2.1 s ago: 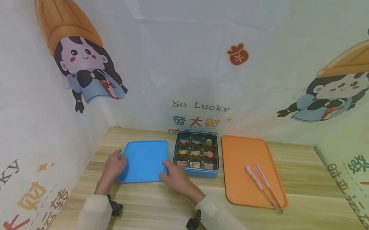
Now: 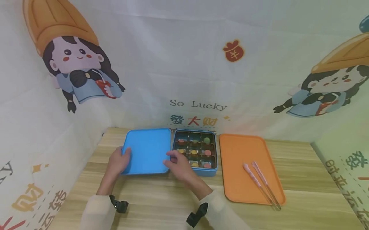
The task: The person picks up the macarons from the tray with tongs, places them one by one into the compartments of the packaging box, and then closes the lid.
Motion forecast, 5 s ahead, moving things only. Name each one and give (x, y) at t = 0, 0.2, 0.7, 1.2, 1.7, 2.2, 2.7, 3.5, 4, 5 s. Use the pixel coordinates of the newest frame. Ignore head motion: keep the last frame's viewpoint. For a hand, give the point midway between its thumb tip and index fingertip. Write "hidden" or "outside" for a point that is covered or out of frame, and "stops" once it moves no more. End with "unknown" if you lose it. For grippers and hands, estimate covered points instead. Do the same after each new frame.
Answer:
blue square box lid: (147, 151) (150, 149) (158, 147) (166, 146) (172, 147) (178, 147) (185, 147) (188, 141) (188, 138) (191, 138)
left hand: (125, 145) (128, 142) (136, 140) unknown
right hand: (162, 154) (167, 152) (176, 149) (185, 146) (191, 146) (196, 146) (202, 145) (207, 140) (208, 139) (210, 141)

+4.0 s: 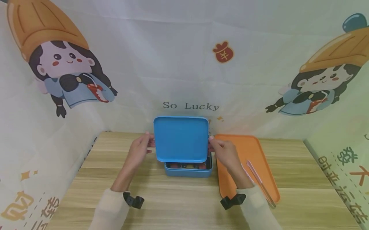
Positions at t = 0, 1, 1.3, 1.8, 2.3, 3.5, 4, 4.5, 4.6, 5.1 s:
blue square box lid: (182, 139) (184, 140) (186, 139) (189, 137) (189, 142) (190, 147) (189, 148) stops
left hand: (151, 133) (156, 137) (159, 139) (163, 142) (163, 144) (164, 148) (164, 149) (163, 149) (163, 149) (165, 146)
right hand: (202, 140) (204, 142) (204, 140) (206, 141) (204, 144) (205, 149) (204, 150) (204, 147) (203, 146) (201, 145)

